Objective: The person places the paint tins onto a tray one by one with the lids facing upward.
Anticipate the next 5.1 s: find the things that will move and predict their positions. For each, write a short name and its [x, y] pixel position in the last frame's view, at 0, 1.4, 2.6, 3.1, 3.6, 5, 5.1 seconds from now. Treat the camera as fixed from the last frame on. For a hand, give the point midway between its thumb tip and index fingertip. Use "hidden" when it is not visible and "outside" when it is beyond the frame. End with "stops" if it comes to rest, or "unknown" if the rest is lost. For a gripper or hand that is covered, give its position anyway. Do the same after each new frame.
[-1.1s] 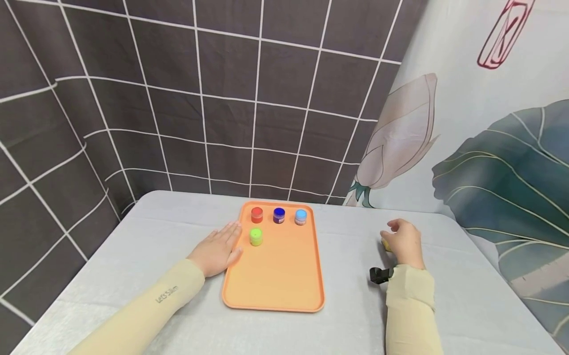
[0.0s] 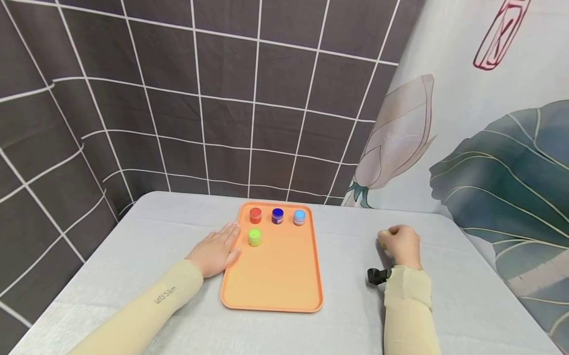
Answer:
yellow paint tin: hidden [337, 221] [300, 229] [290, 232] [280, 234] stops
right hand: [391, 237] [343, 220] [305, 227] [291, 230] [281, 233] [286, 235] [290, 234]

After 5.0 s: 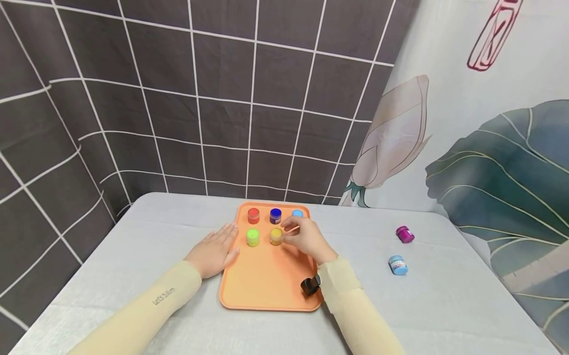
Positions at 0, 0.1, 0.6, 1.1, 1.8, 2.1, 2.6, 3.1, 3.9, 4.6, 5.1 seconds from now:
light blue paint tin: [397, 265] [397, 265] [397, 265] [397, 265] [397, 265] [397, 265] [398, 266] [396, 261] [378, 244] [354, 238] [332, 233]
right hand: [284, 235] [288, 234] [317, 234] [347, 236] [393, 243] [402, 258] [403, 264] [398, 260] [382, 240] [358, 235] [335, 230]

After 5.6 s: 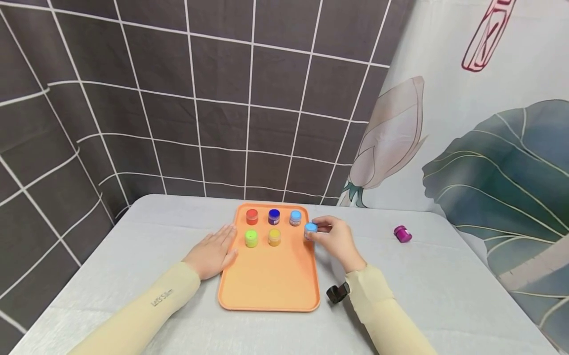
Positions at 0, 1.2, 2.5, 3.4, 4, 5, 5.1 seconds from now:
light blue paint tin: [310, 232] [297, 237] stops
right hand: [313, 229] [301, 239] [350, 221] [410, 223] [410, 232] stops

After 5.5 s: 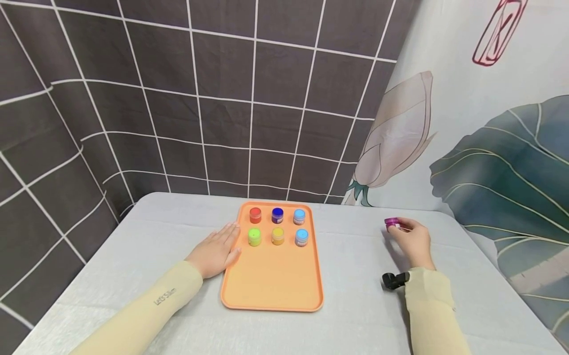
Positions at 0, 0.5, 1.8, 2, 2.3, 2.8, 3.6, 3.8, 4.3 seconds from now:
purple paint tin: [392, 225] [372, 219] [314, 224] [305, 230] [293, 239] [281, 257] [267, 255] [265, 260] hidden
right hand: [400, 224] [379, 216] [318, 225] [309, 231] [297, 240] [285, 258] [276, 255] [267, 255] unknown

